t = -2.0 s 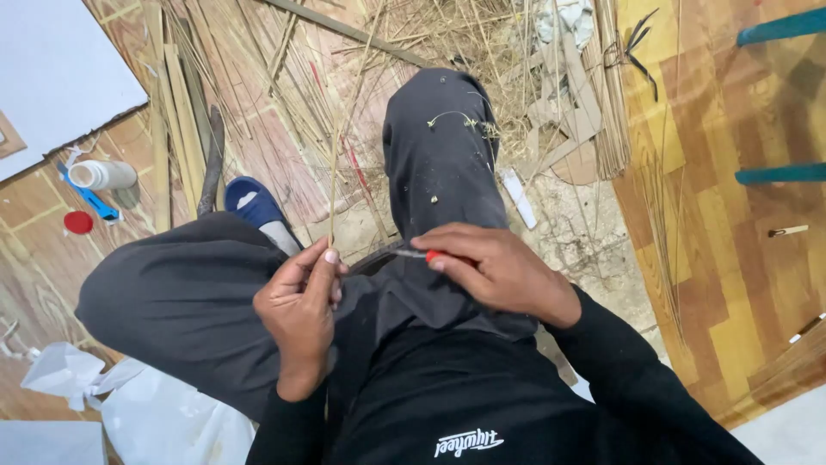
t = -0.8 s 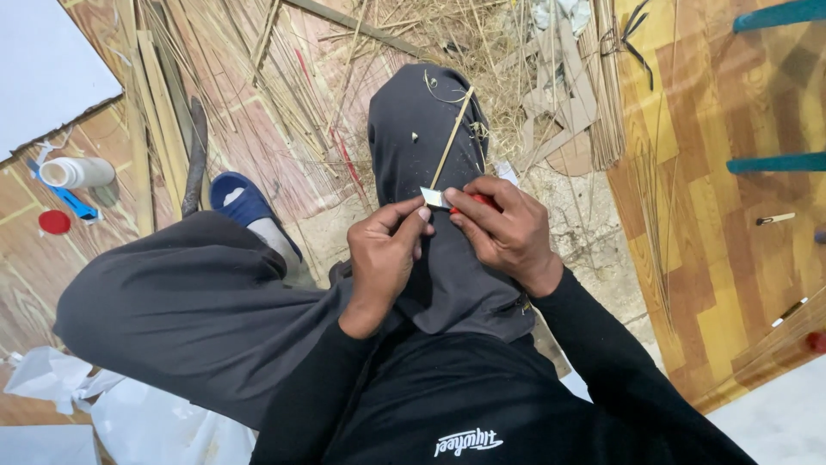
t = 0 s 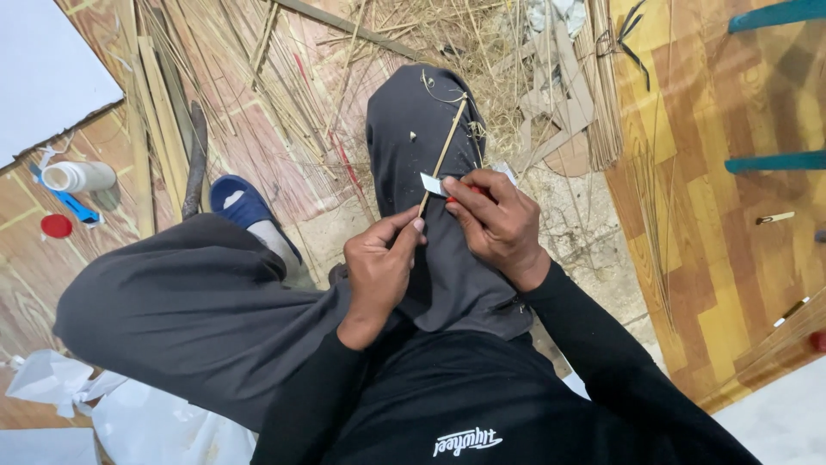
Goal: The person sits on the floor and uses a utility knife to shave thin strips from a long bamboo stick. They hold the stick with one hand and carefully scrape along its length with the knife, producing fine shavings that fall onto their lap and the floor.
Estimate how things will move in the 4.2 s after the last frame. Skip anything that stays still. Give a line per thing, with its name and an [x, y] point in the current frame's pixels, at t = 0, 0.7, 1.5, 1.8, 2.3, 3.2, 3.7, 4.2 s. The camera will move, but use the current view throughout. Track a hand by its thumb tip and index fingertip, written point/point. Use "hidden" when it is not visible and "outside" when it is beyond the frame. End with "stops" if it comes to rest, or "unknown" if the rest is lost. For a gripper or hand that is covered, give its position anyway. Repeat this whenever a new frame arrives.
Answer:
thin bamboo stick: [435, 176] [431, 182] [428, 192] [418, 212] [395, 232] [453, 215] [445, 222] [453, 215]
red and black utility knife: [470, 195] [469, 198] [469, 200] [470, 197] [474, 197] [506, 181] [481, 213] [500, 195]
left hand: [414, 222]/[416, 205] [409, 235]/[411, 219] [405, 244]/[409, 228] [396, 264]/[398, 246] [380, 289]/[379, 271] [427, 264]/[429, 245] [420, 260]/[429, 244] [428, 256]/[436, 244]
right hand: [450, 200]/[448, 181] [447, 204]/[446, 186] [448, 204]/[446, 186] [450, 202]/[448, 182] [464, 195]/[465, 172] [481, 165]/[475, 165] [447, 213]/[446, 208] [470, 180]/[464, 180]

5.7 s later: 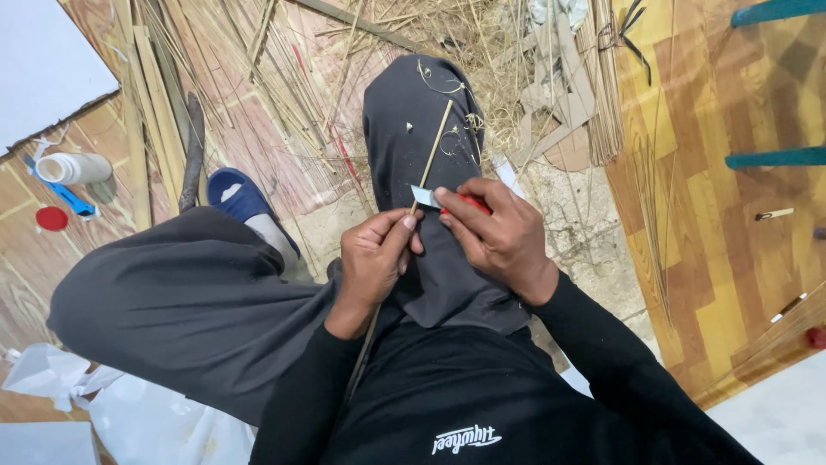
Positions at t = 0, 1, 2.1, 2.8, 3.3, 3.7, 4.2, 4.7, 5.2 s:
thin bamboo stick: [414, 209] [410, 226] [416, 268] [419, 272] [445, 218] [444, 209] [449, 209] [450, 203] [456, 202]
red and black utility knife: [465, 203] [466, 202] [477, 213] [484, 204] [499, 185] [497, 178] [503, 177] stops
left hand: [408, 217]/[420, 211] [397, 250]/[405, 234] [407, 281]/[421, 275] [409, 284]/[424, 284] [424, 259]/[430, 250] [428, 248]/[428, 238] [432, 255]/[424, 232] [429, 252]/[429, 233] [434, 253]/[437, 236]
right hand: [445, 213]/[440, 194] [442, 209]/[438, 189] [439, 210]/[437, 204] [450, 202]/[447, 195] [467, 173]/[465, 174] [465, 166]/[465, 165] [476, 166]/[468, 163] [469, 163]/[468, 163] [482, 165]/[474, 162]

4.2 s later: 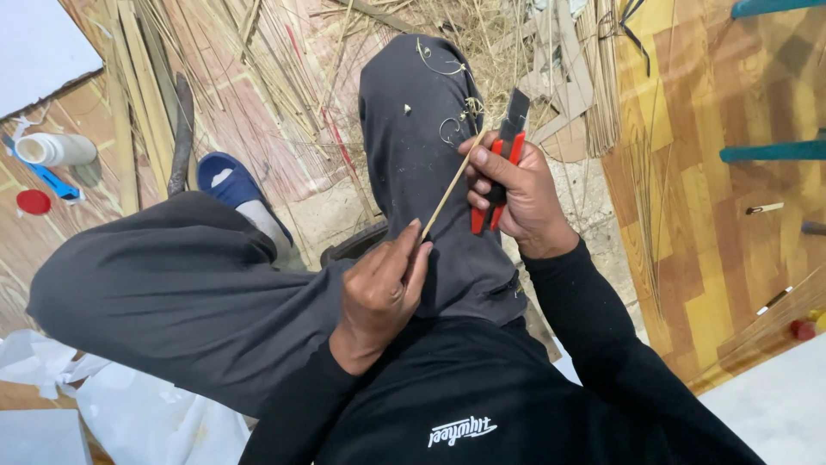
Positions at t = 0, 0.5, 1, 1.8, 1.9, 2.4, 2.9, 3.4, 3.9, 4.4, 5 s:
thin bamboo stick: [445, 196] [446, 191] [453, 189] [457, 185] [457, 188] [452, 195] [450, 186] [394, 251] stops
red and black utility knife: [501, 164] [501, 164] [505, 162] [506, 164] [506, 163] [506, 163] [504, 162] [466, 190] [460, 192] stops
left hand: [427, 244]/[419, 220] [425, 241]/[425, 221] [430, 242]/[433, 224] [427, 237]/[444, 211] [426, 244]/[443, 219] [428, 250]/[430, 235] [425, 242]/[428, 224] [417, 198]/[412, 180] [418, 198]/[413, 183] [417, 202]/[409, 185] [418, 203]/[413, 191]
right hand: [474, 153]/[465, 150] [467, 150]/[465, 150] [479, 152]/[472, 149] [478, 150]/[477, 150] [480, 152]/[477, 150] [481, 150]/[471, 147] [482, 144]/[467, 140] [445, 196]/[444, 173] [440, 198]/[433, 181] stops

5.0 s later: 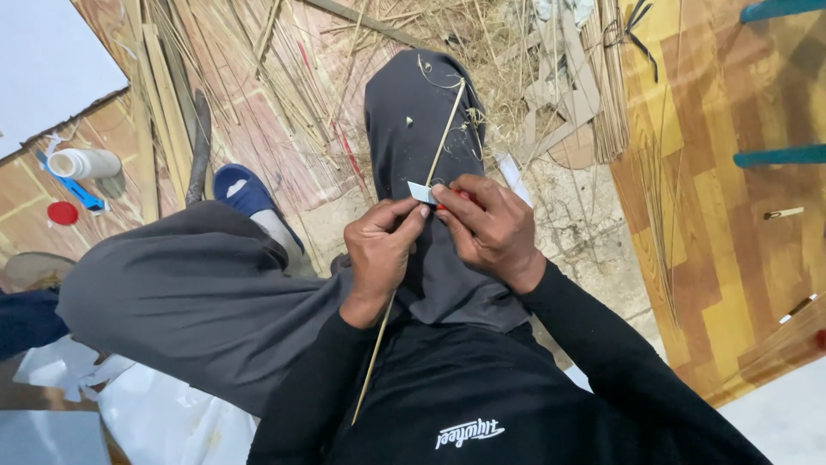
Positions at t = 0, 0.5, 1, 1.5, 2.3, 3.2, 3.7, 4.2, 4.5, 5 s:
thin bamboo stick: [404, 252] [401, 254] [400, 262] [393, 287] [392, 258] [386, 275] [371, 314] [381, 253] [303, 294] [399, 236]
red and black utility knife: [460, 201] [459, 202] [459, 200] [462, 196] [453, 201] [459, 180] [459, 183] [488, 170] [481, 181] [458, 168]
left hand: [422, 208]/[417, 197] [420, 210]/[417, 199] [416, 225]/[412, 209] [404, 266]/[400, 247] [412, 206]/[409, 191] [408, 217]/[407, 201] [383, 276]/[382, 258] [402, 187]/[400, 170] [299, 218]/[290, 202] [418, 175]/[413, 162]
right hand: [441, 207]/[435, 189] [438, 208]/[435, 189] [438, 207]/[437, 188] [441, 202]/[440, 182] [431, 206]/[430, 188] [436, 188]/[435, 168] [441, 181]/[441, 160] [477, 167]/[479, 142] [469, 176]/[472, 151] [438, 176]/[435, 157]

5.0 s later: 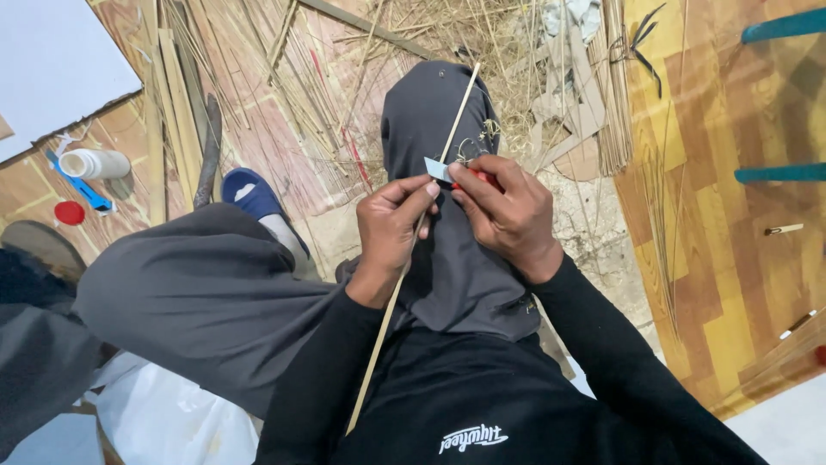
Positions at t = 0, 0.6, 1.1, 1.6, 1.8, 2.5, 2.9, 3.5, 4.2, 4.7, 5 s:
thin bamboo stick: [413, 245] [382, 313] [403, 244] [396, 260] [389, 287] [402, 248] [399, 259] [391, 292] [410, 245] [391, 289] [380, 319]
left hand: [434, 186]/[429, 172] [401, 263]/[401, 247] [424, 181]/[423, 167] [420, 200]/[420, 187] [407, 238]/[409, 222] [427, 184]/[427, 171] [425, 195]/[425, 181] [405, 250]/[406, 234] [432, 185]/[429, 173] [411, 240]/[410, 224] [390, 292]/[388, 276]

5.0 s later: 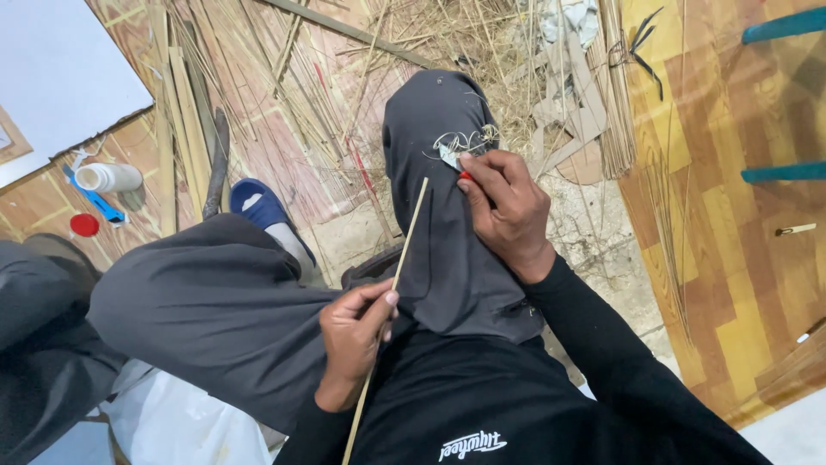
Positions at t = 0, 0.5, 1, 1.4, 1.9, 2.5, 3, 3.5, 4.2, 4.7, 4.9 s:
thin bamboo stick: [383, 320] [395, 263] [387, 301] [385, 309] [414, 274] [413, 268] [441, 221] [393, 251] [384, 247] [399, 271] [393, 270]
red and black utility knife: [476, 182] [467, 190] [469, 173] [490, 175] [480, 205] [477, 202] [512, 154] [482, 170] [539, 125] [493, 152] [520, 160]
left hand: [393, 294]/[391, 278] [416, 200]/[418, 187] [403, 254]/[407, 240] [397, 280]/[392, 263] [426, 270]/[416, 251] [418, 258]/[418, 249] [427, 251]/[425, 249] [399, 237]/[400, 233] [390, 228]/[390, 224] [407, 248]/[406, 241] [397, 258]/[396, 248]
right hand: [463, 177]/[463, 159] [447, 197]/[439, 180] [451, 182]/[449, 163] [476, 167]/[475, 145] [442, 195]/[441, 190] [442, 194]/[439, 189] [486, 133]/[478, 128] [439, 170]/[457, 123] [509, 107]/[507, 100] [474, 135]/[468, 133] [497, 144]/[495, 146]

